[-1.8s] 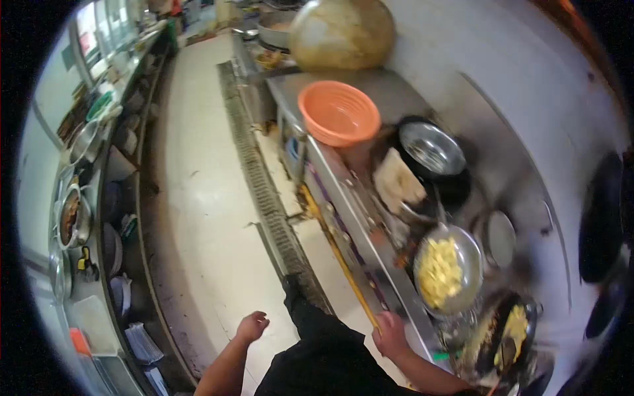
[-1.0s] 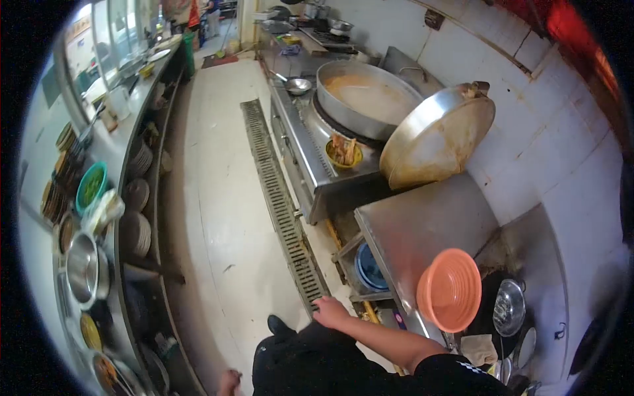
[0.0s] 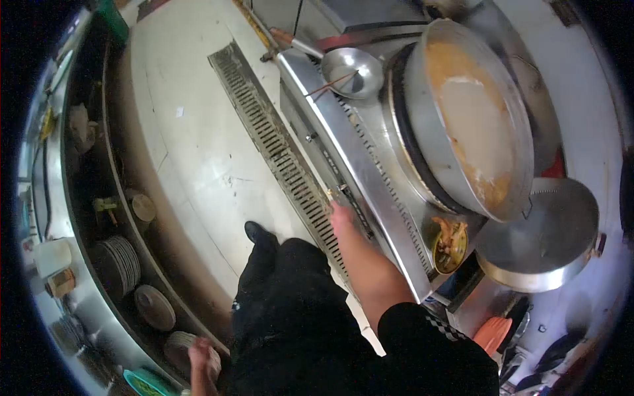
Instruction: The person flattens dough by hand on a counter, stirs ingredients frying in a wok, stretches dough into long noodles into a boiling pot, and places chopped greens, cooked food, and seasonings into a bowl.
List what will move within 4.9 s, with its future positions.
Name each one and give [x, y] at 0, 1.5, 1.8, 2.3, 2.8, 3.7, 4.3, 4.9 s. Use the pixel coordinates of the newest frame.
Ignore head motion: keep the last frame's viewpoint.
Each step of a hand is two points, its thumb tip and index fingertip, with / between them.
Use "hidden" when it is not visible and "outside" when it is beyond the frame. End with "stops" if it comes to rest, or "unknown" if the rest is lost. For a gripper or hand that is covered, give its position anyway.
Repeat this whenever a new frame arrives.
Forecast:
clear plastic bag of dough strips: outside outside outside outside outside outside [114, 353] [112, 336]
stove valve lever: [331, 197] [343, 218] [343, 218] [344, 213] hidden hidden hidden hidden
left hand: [203, 342]/[204, 341] [188, 293]/[189, 293] [188, 290]/[189, 291] [187, 291]/[186, 291] [207, 366]/[209, 367] outside [139, 379]/[134, 379] [133, 363]/[134, 361]
right hand: [330, 201]/[333, 204] [340, 194]/[342, 195] [339, 192]/[341, 195] [314, 202]/[318, 192] [195, 180]/[197, 179] [166, 392]/[163, 391] [116, 360]/[107, 359] [126, 365]/[124, 365]

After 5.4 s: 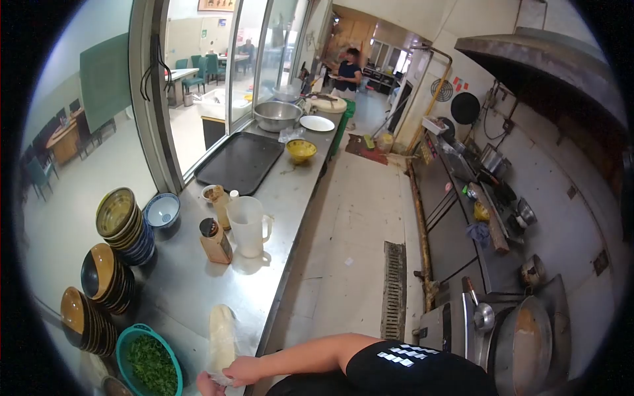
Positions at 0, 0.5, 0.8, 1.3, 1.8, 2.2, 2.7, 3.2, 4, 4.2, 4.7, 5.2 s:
left hand: [208, 373]/[210, 370] [218, 377]/[215, 378] [207, 377]/[214, 372] [214, 379]/[220, 376] [219, 383]/[217, 380] [222, 381]/[219, 376] [226, 373]/[217, 370] [226, 365]/[222, 360] stops
right hand: [236, 383]/[234, 376] [235, 371]/[232, 366] [231, 378]/[228, 367] [222, 380]/[233, 372] [230, 377]/[237, 371] [235, 372]/[238, 372] [228, 360]/[232, 359] [229, 362]/[229, 361] [227, 363]/[226, 360] [226, 358]/[225, 357] [231, 359]/[223, 354] [233, 361]/[223, 356]

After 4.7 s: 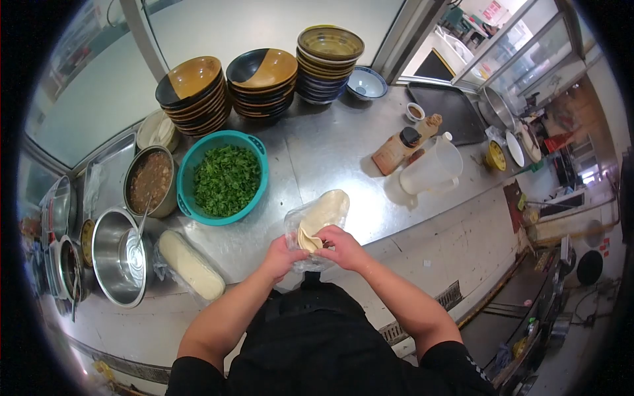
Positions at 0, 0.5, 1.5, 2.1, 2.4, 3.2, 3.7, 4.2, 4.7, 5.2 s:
clear plastic bag of dough strips: [319, 221] [318, 220] [319, 220] [297, 242] [266, 253] [188, 268] [194, 266] stops
flat oval dough strip: hidden hidden hidden [332, 214] [339, 206] [340, 201] [324, 234] stops
flat oval dough strip: hidden hidden hidden [329, 216] [337, 209] [347, 201] [328, 237] [324, 238] stops
left hand: [308, 253]/[307, 238] [309, 253]/[306, 237] [306, 249]/[300, 241] [291, 251]/[289, 242] [246, 268]/[244, 258] [156, 281]/[150, 270] [193, 330]/[192, 323] [237, 296]/[234, 283] [284, 262]/[286, 240] [285, 266]/[288, 243]
right hand: [320, 249]/[317, 238] [319, 252]/[316, 239] [311, 243]/[314, 237] [351, 206]/[350, 204] [374, 189]/[369, 187] [367, 194]/[359, 190] [366, 226]/[372, 220] [347, 236]/[359, 222] [348, 235]/[367, 227] [350, 232]/[357, 229]

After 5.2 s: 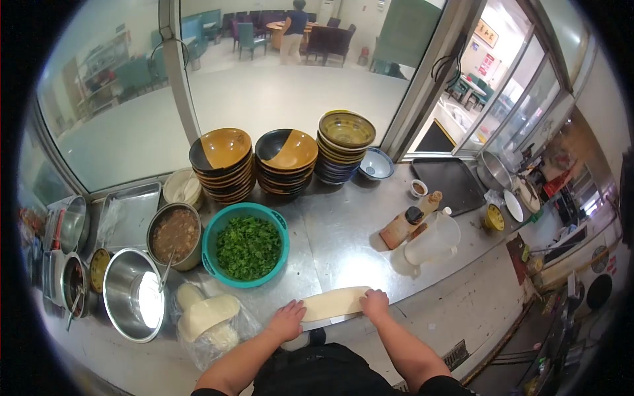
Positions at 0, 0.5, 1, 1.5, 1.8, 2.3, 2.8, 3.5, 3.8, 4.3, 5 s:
flat oval dough strip: [334, 303] [335, 301] [335, 294] [344, 269] [338, 271] [338, 271] [338, 271] hidden hidden hidden hidden
flat oval dough strip: [334, 306] [334, 305] [343, 306] [343, 306] [340, 299] [327, 309] [243, 380] hidden hidden hidden hidden
left hand: [300, 327]/[304, 308] [296, 322]/[301, 302] [299, 304]/[299, 297] [324, 290]/[322, 277] [321, 309]/[314, 288] [261, 374]/[251, 361] outside outside outside unknown
right hand: [360, 299]/[366, 297] [309, 322]/[312, 317] [369, 279]/[368, 275] [369, 283]/[373, 268] [357, 298]/[360, 280] [354, 305]/[360, 288] outside/[173, 386] unknown

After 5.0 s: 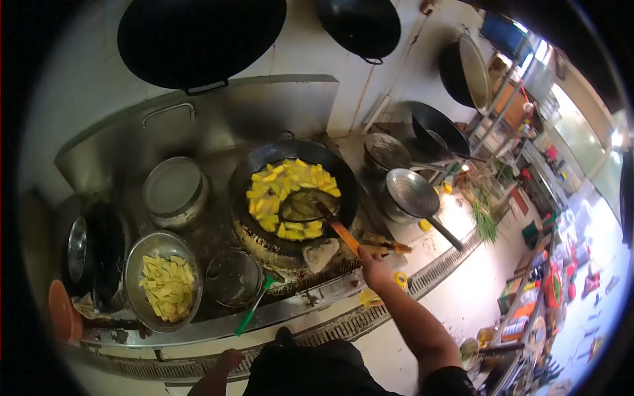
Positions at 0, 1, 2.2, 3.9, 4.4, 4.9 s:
left hand: [243, 359]/[239, 362] [333, 394]/[327, 395] outside unknown
right hand: [370, 269]/[365, 251] [363, 227]/[360, 229] [368, 238]/[367, 238] unknown

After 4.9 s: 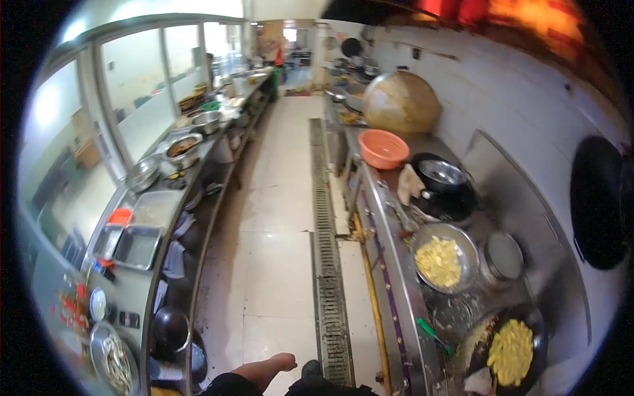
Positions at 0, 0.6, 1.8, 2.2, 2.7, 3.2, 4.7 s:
wire skimmer with wooden handle: hidden [533, 369] [519, 377] [532, 364] [535, 360] [532, 361] [523, 371]
left hand: [293, 367]/[287, 365] [299, 355]/[299, 354] [308, 362]/[307, 364] [293, 361]/[292, 359] [277, 343]/[277, 342] [293, 359]/[294, 359] [294, 359]/[294, 360]
right hand: outside outside outside outside outside/[508, 392] [510, 395]/[512, 393] outside

